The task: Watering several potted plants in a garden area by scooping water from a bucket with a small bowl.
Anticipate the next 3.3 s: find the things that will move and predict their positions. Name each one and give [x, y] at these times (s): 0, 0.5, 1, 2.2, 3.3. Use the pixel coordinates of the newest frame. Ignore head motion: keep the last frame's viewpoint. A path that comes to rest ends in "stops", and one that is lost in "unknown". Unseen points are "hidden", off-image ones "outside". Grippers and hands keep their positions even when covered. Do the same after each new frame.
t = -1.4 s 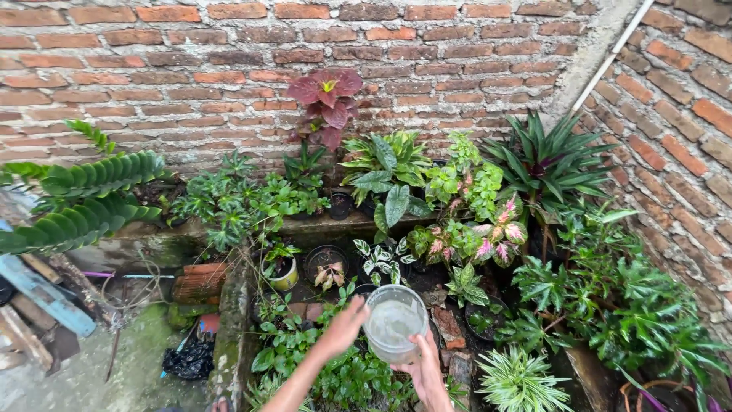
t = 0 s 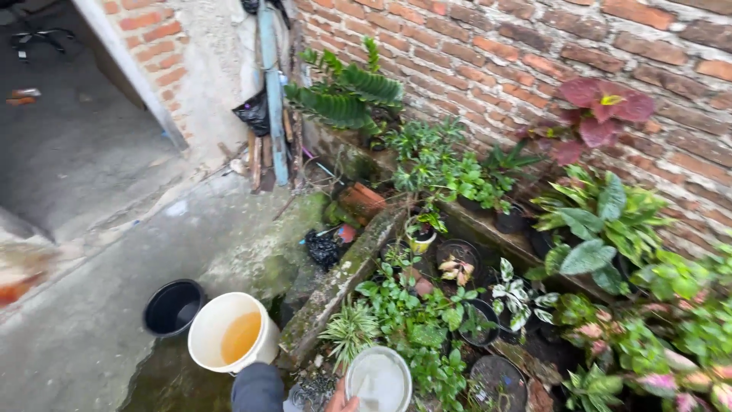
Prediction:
small clear plastic bowl: [379, 381] [308, 370] [241, 360] [236, 354] [250, 344]

